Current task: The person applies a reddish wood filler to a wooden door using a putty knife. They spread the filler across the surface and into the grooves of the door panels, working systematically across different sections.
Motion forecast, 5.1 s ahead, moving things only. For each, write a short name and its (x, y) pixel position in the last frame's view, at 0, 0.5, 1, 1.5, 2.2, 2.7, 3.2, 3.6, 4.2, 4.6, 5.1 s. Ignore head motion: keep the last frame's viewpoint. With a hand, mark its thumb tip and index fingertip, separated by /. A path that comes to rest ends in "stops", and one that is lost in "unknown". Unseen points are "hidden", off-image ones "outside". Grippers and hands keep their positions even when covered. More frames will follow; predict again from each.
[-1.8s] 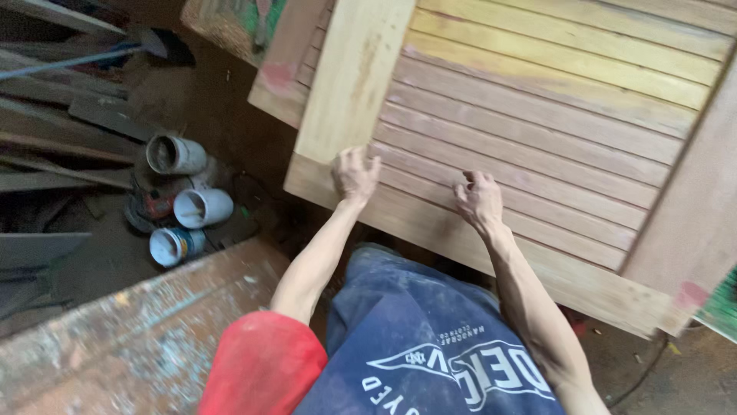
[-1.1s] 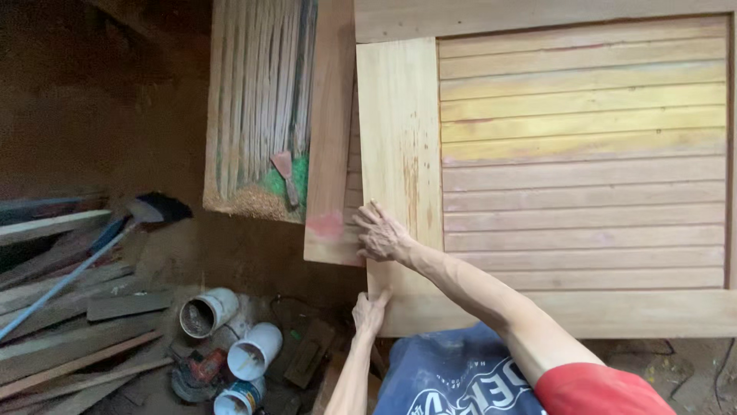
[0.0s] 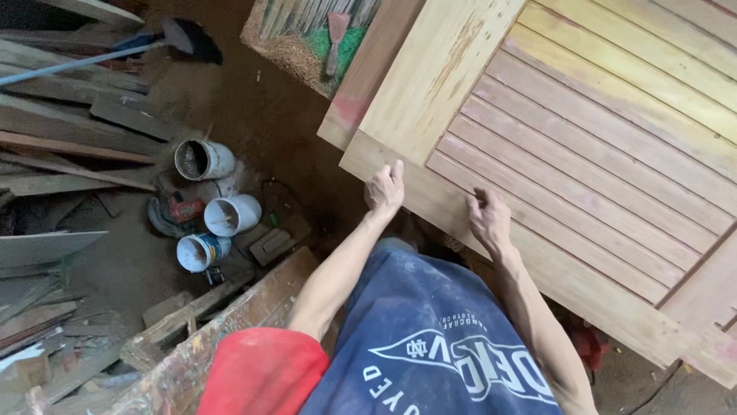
putty knife: (335, 41) (342, 61) (370, 63) (620, 253) hidden hidden hidden (650, 239) (643, 212) (622, 206) (648, 322)
wood block with reddish filler: hidden hidden hidden hidden hidden outside outside outside (708, 188) (709, 191) (727, 208)
left hand: (400, 161)/(394, 178) (355, 85)/(341, 80) (418, 97)/(410, 105) (705, 322)/(703, 314) (711, 289)/(726, 257) (705, 291)/(717, 257) (637, 235)/(632, 226) (684, 250)/(672, 198) (627, 215)/(655, 163) (626, 215)/(651, 166) (640, 265)/(656, 247)
right hand: (471, 197)/(476, 190) (496, 214)/(501, 211) (506, 208)/(506, 207) (736, 321)/(732, 313) unknown

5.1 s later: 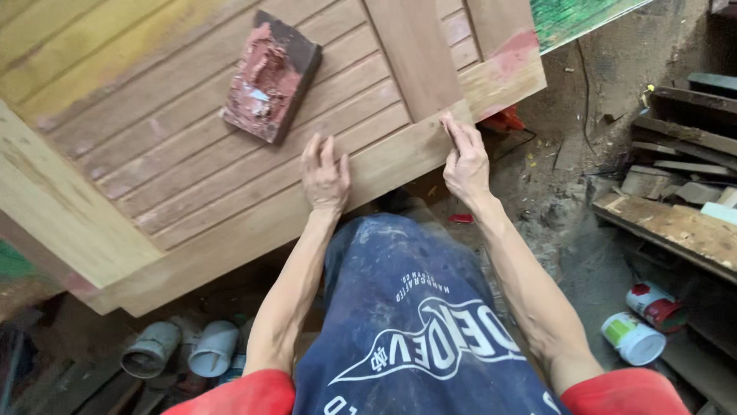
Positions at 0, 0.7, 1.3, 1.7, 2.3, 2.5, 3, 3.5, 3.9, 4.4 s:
putty knife: (450, 129) (450, 115) (438, 129) (462, 108) (427, 127) (424, 145) (468, 152) (469, 151) (475, 149) (474, 148)
left hand: (343, 154)/(325, 135) (368, 133)/(352, 118) (366, 133)/(350, 119) (368, 133)/(350, 117) (367, 132)/(350, 116) (369, 133)/(352, 117) (364, 134)/(348, 117) stops
right hand: (456, 146)/(445, 118) (456, 133)/(447, 116) (451, 146)/(441, 129) (472, 133)/(461, 114) (424, 139)/(427, 138) (423, 143)/(419, 136) (457, 167)/(472, 144) (464, 171)/(467, 147) (474, 167)/(475, 149) (470, 169)/(474, 144)

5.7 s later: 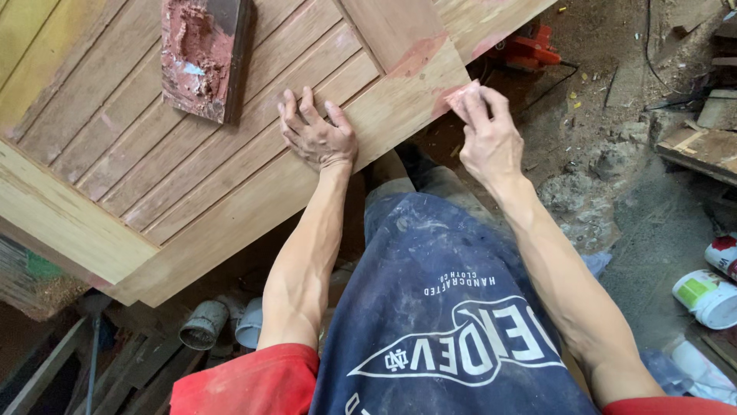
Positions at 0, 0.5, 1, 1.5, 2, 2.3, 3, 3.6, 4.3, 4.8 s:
putty knife: (465, 101) (462, 94) (506, 103) (427, 63) (430, 62) (392, 105) (395, 108) (410, 102) (400, 94) (427, 131)
right hand: (470, 129)/(466, 91) (460, 116)/(457, 88) (502, 100)/(502, 89) (437, 89)/(428, 51) (426, 53)/(428, 49) (390, 103)/(392, 102) (401, 116)/(395, 119) (413, 108)/(413, 102) (404, 97)/(406, 94) (423, 149)/(427, 123)

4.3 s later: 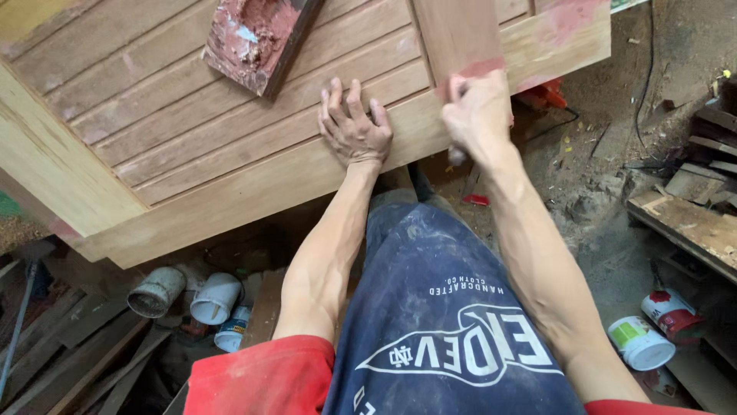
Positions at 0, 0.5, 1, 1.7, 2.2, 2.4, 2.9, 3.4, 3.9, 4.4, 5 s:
putty knife: (449, 104) (467, 145) (459, 155) (446, 149) (532, 127) (522, 111) (502, 117) (516, 101) (478, 62) (481, 65) (498, 48)
left hand: (373, 103)/(354, 83) (373, 105)/(354, 84) (373, 105)/(357, 89) (368, 100)/(352, 85) (425, 19)/outside outside outside outside outside outside outside
right hand: (454, 108)/(455, 105) (458, 162)/(471, 138) (456, 173)/(459, 150) (443, 175)/(440, 160) (529, 146)/(528, 110) (530, 134)/(518, 100) (523, 137)/(501, 121) (523, 123)/(508, 92) (499, 86)/(473, 71) (499, 80)/(471, 55) (516, 65)/(487, 48)

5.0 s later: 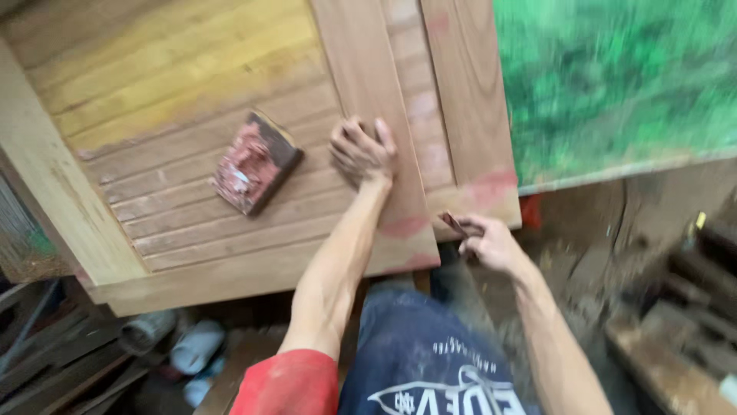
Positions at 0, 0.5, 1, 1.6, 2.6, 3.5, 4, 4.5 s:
putty knife: (457, 226) (420, 79) outside outside outside outside outside outside
left hand: (380, 124)/(358, 123) (373, 86)/(338, 61) (367, 89)/(335, 66) (371, 87)/(342, 65) (371, 91)/(339, 65) (367, 81)/(335, 59) (370, 85)/(338, 61) (369, 87)/(337, 63)
right hand: (467, 244)/(450, 222) (423, 96)/(421, 71) outside outside outside outside outside outside

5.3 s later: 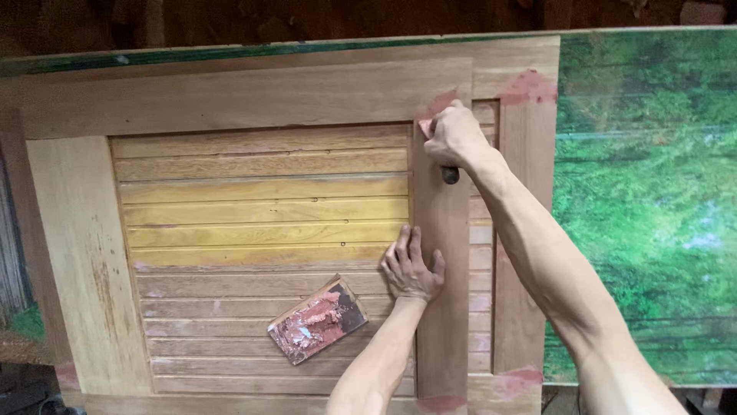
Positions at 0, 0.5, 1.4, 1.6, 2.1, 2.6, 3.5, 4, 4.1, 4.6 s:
putty knife: (434, 138) (455, 136) (468, 108) (485, 111) (439, 126) (436, 116) (469, 169) (498, 196) (488, 197) (479, 163)
left hand: (436, 254)/(415, 227) (438, 253)/(416, 226) (439, 252)/(418, 226) (438, 251)/(417, 226) (436, 251)/(416, 225) (438, 250)/(417, 223) (419, 248)/(409, 230) (431, 252)/(413, 228) stops
right hand: (432, 136)/(434, 143) (451, 136)/(453, 135) (451, 123)/(440, 121) (476, 126)/(460, 115) (452, 147)/(441, 120) (434, 143)/(441, 120) (444, 179)/(464, 165) (500, 196)/(493, 190) (494, 202)/(485, 194) (485, 166)/(477, 157)

